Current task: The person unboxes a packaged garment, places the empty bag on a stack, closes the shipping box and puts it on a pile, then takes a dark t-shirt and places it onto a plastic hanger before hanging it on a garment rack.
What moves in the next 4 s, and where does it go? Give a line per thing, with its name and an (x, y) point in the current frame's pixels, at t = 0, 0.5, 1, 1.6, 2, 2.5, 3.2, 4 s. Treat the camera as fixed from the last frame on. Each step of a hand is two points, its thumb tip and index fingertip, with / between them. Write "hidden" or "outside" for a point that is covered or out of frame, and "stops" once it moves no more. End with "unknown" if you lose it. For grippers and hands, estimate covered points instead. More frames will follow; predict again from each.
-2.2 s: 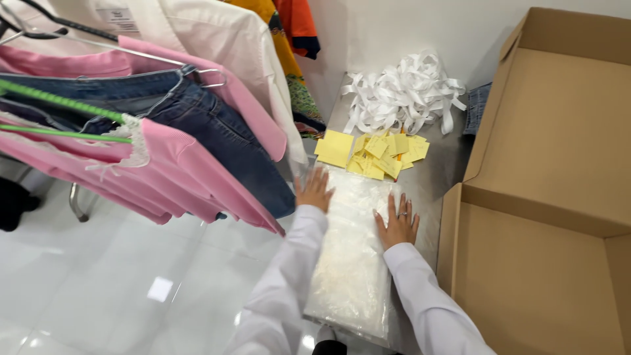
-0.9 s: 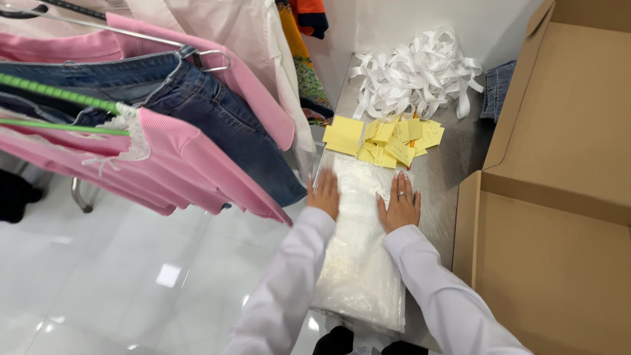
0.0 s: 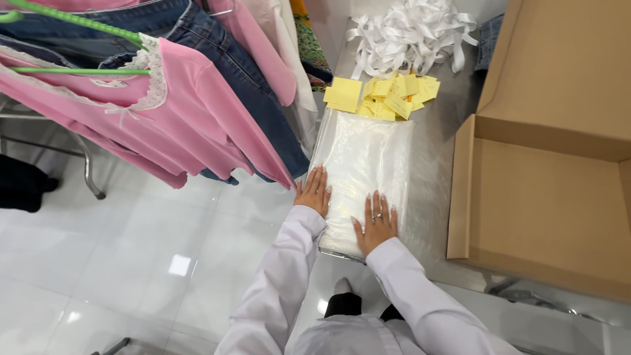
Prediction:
brown cardboard shipping box: (552, 148) (552, 148) (552, 148) (552, 148) (552, 148) (552, 148) (552, 148) (516, 143)
left hand: (330, 189)/(326, 171) (380, 227)/(373, 204) (331, 220)/(327, 199) (333, 218)/(329, 199) (374, 175)/(359, 159) (342, 145)/(339, 127) (363, 128)/(354, 121) (456, 67)/(440, 75)
right hand: (352, 219)/(367, 197) (372, 227)/(382, 201) (366, 221)/(379, 201) (371, 174)/(383, 155) (372, 177)/(381, 155) (361, 156)/(368, 139) (443, 133)/(444, 122) outside

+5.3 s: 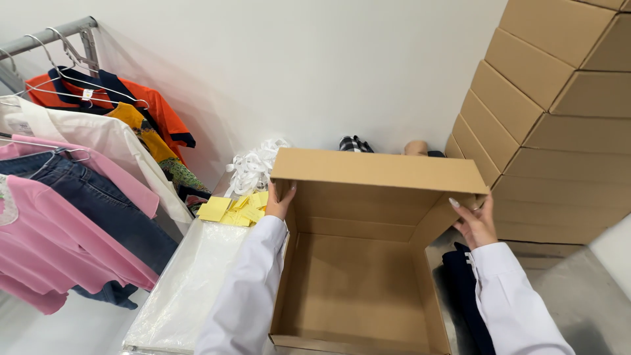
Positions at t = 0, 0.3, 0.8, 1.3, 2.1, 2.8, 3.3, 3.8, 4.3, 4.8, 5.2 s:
brown cardboard shipping box: (360, 247) (358, 258) (360, 285) (353, 268) (345, 267) (346, 273) (344, 275) (343, 279) (341, 280) (339, 266) (337, 260)
left hand: (299, 183)/(280, 169) (278, 204)/(267, 167) (289, 270)/(274, 233) (275, 292)/(277, 296) (275, 310)/(278, 310) (272, 310)/(278, 314) (276, 320)/(278, 318) (278, 320)/(278, 319) (281, 324)/(280, 321) (288, 328)/(284, 327) (280, 322)/(285, 323)
right hand: (453, 202)/(486, 182) (460, 210)/(475, 180) (461, 278)/(464, 244) (430, 322)/(437, 314) (429, 323)/(421, 304) (420, 314)/(414, 302) (422, 311)/(415, 305) (407, 324)/(408, 307) (400, 330)/(406, 308) (381, 330)/(395, 297) (374, 322)/(395, 295)

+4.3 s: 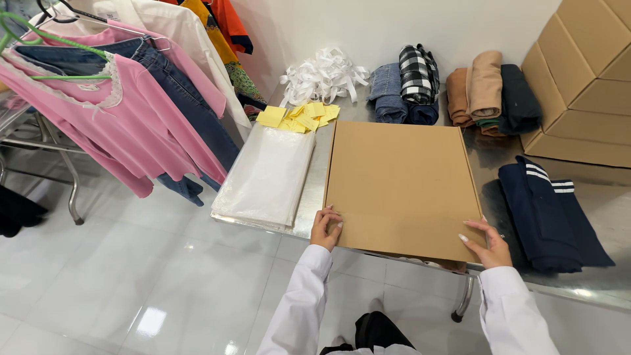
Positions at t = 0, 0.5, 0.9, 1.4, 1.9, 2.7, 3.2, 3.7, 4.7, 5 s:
brown cardboard shipping box: (402, 191) (402, 179) (400, 172) (403, 173) (405, 165) outside outside outside hidden hidden
left hand: (342, 224)/(342, 221) (348, 228)/(344, 227) (342, 221)/(346, 223) (341, 211)/(334, 199) (340, 176)/(332, 188) outside outside outside (484, 110)/(487, 115) (435, 166)/(439, 171)
right hand: (458, 239)/(467, 221) (438, 238)/(457, 210) (430, 231)/(457, 209) (458, 228)/(488, 204) (480, 188)/(474, 198) outside outside outside outside (514, 225)/(514, 214)

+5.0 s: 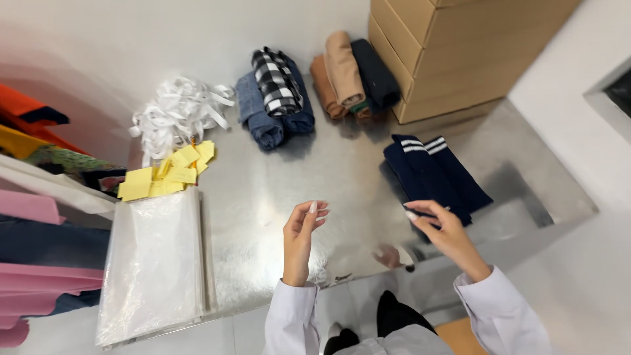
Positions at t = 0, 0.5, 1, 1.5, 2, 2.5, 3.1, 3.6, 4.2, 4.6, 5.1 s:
rolled navy garment with white stripes: (432, 179) (432, 179) (438, 174) (383, 208) (365, 199) (271, 198) (221, 137) (253, 87) (259, 92) (263, 90) (254, 82)
left hand: (314, 205)/(323, 203) (330, 213)/(338, 211) (370, 198)/(377, 199) (377, 206)/(363, 217) (373, 198)/(356, 210) (281, 198)/(259, 202) (219, 138)/(214, 141) (245, 83)/(249, 90) (252, 85)/(255, 97) (256, 86)/(242, 93) (265, 78)/(246, 70)
right hand: (411, 219)/(407, 206) (416, 200)/(429, 179) (421, 199)/(435, 163) (389, 207)/(388, 201) (373, 191)/(371, 190) (285, 192)/(281, 188) (283, 143)/(284, 135) (277, 99)/(299, 78) (277, 96)/(291, 69) (276, 92)/(293, 68) (281, 92)/(296, 74)

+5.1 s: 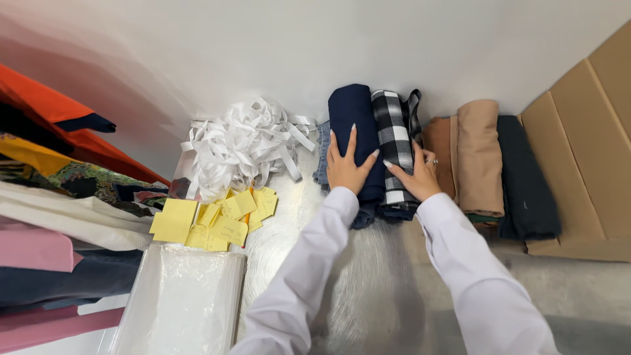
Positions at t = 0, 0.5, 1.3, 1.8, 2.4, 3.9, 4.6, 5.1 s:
left hand: (378, 151)/(353, 126) (372, 161)/(371, 139) (377, 275)/(378, 264) (367, 340)/(369, 324) outside/(329, 346) outside outside outside
right hand: (388, 166)/(413, 141) (387, 162)/(380, 143) (425, 269)/(418, 255) (450, 348)/(439, 326) outside outside outside outside

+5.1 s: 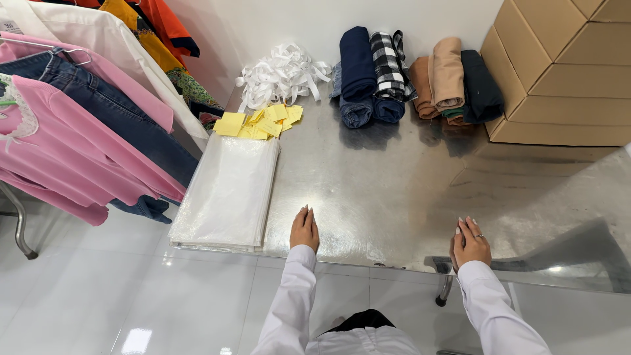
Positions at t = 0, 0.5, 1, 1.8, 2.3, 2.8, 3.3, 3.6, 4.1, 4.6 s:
rolled black t-shirt: (480, 86) (480, 86) (480, 86) (480, 86) (474, 82) (510, 93) (396, 162) (356, 191) (394, 246) (365, 322)
left hand: (314, 219)/(312, 206) (316, 215)/(313, 204) (385, 167)/(388, 162) (437, 125)/(439, 124) (432, 133)/(435, 137) (447, 146)/(445, 152) (393, 147)/(393, 161) (369, 178)/(353, 187) (355, 224)/(355, 228) (254, 312)/(262, 301)
right hand: (458, 233)/(459, 219) (454, 228)/(457, 216) (495, 177)/(487, 172) (486, 99)/(481, 120) (479, 99)/(476, 106) (519, 102)/(515, 111) (447, 186)/(441, 188) (399, 212)/(413, 182) (417, 225)/(404, 225) (417, 272)/(404, 268)

